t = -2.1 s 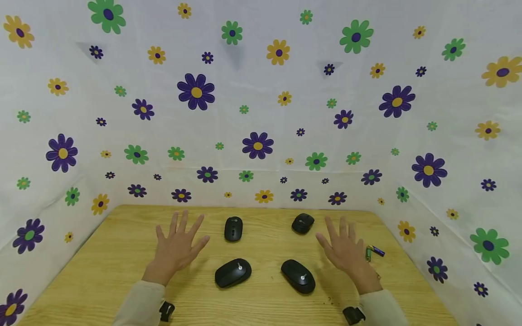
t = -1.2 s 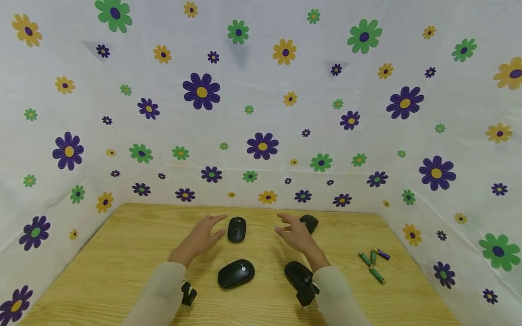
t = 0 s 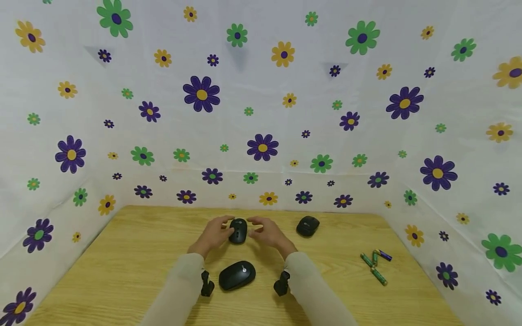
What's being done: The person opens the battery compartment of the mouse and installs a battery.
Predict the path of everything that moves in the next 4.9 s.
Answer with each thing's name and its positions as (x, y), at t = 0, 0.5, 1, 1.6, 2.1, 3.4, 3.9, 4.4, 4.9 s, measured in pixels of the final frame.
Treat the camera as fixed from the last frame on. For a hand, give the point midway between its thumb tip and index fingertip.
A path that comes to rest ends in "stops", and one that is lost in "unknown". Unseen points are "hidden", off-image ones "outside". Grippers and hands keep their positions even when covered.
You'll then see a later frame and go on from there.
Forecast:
black wireless mouse: (237, 231) (238, 231) (237, 231) (238, 231) (241, 228) (249, 220) stops
left hand: (236, 221) (237, 220) (236, 221) (237, 224) (241, 220) (248, 213) (252, 210) (254, 211) (256, 211)
right hand: (250, 224) (246, 224) (247, 226) (248, 227) (250, 223) (258, 216) (259, 214) (260, 213) (263, 213)

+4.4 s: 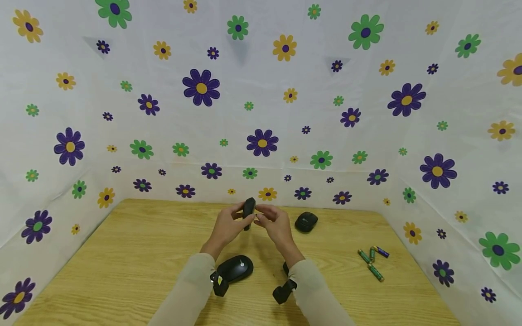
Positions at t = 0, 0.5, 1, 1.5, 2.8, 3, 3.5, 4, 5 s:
black wireless mouse: (249, 213) (251, 213) (255, 216) (256, 220) (251, 231) stops
black battery cover: hidden hidden (258, 210) (259, 213) (255, 222) (255, 222) (254, 221) stops
left hand: (253, 206) (255, 207) (258, 210) (255, 212) (249, 223) stops
right hand: (259, 209) (262, 208) (263, 207) (263, 210) (256, 219) (256, 220) (255, 219) (254, 218) (254, 214)

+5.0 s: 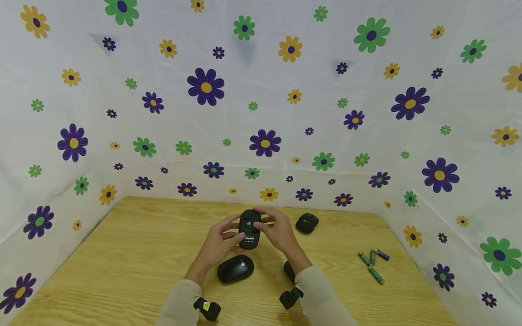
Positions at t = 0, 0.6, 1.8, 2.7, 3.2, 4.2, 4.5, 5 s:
black battery cover: (254, 219) (254, 218) (260, 217) (260, 225) (260, 227) stops
right hand: (256, 214) (255, 213) (264, 212) (263, 220) (263, 222) (263, 225) (265, 224) (279, 224)

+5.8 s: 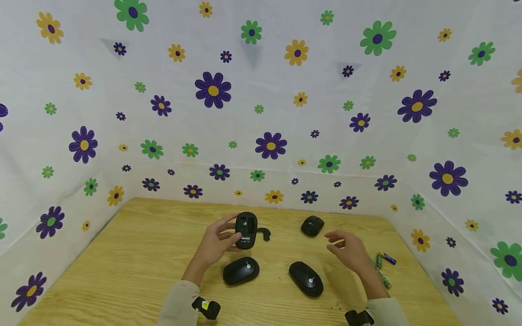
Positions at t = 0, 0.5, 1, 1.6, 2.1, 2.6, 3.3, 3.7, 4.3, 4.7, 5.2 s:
black wireless mouse: (246, 230) (249, 232) (251, 232) (250, 232) (250, 233) (250, 232) (251, 234) (253, 235) stops
green AA battery: (384, 281) (384, 281) (384, 281) (384, 281) (384, 281) (380, 280) (380, 282) (373, 273) (354, 261) (336, 252) (313, 240)
left hand: (243, 222) (246, 224) (248, 224) (247, 224) (247, 224) (247, 224) (248, 225) (250, 226) stops
right hand: (325, 239) (339, 241) (353, 243) (365, 256) (372, 265) (371, 270) (369, 272) (365, 263) (347, 251) (331, 244) (311, 233)

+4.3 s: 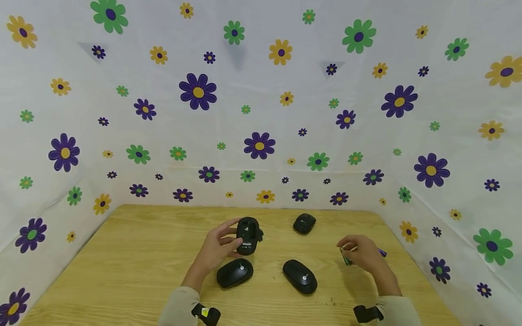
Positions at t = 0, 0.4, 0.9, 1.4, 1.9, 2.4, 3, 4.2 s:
green AA battery: (345, 256) (327, 248) (304, 238) (287, 232) (275, 230) (265, 228) (257, 231) (254, 232)
right hand: (338, 247) (322, 240) (302, 231) (286, 226) (273, 223) (263, 220) (256, 221) (255, 225)

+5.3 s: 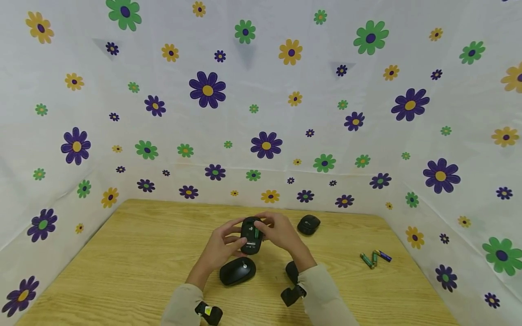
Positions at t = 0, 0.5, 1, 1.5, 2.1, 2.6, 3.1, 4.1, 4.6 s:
black wireless mouse: (251, 235) (251, 235) (250, 236) (251, 236) (250, 237) (250, 236) (250, 236) (247, 236) (242, 228)
green AA battery: (257, 232) (256, 232) (256, 233) (256, 234) (255, 234) (255, 234) (255, 234) (252, 233) (247, 222)
left hand: (249, 227) (249, 227) (248, 228) (248, 228) (248, 229) (247, 228) (248, 229) (245, 226) (240, 218)

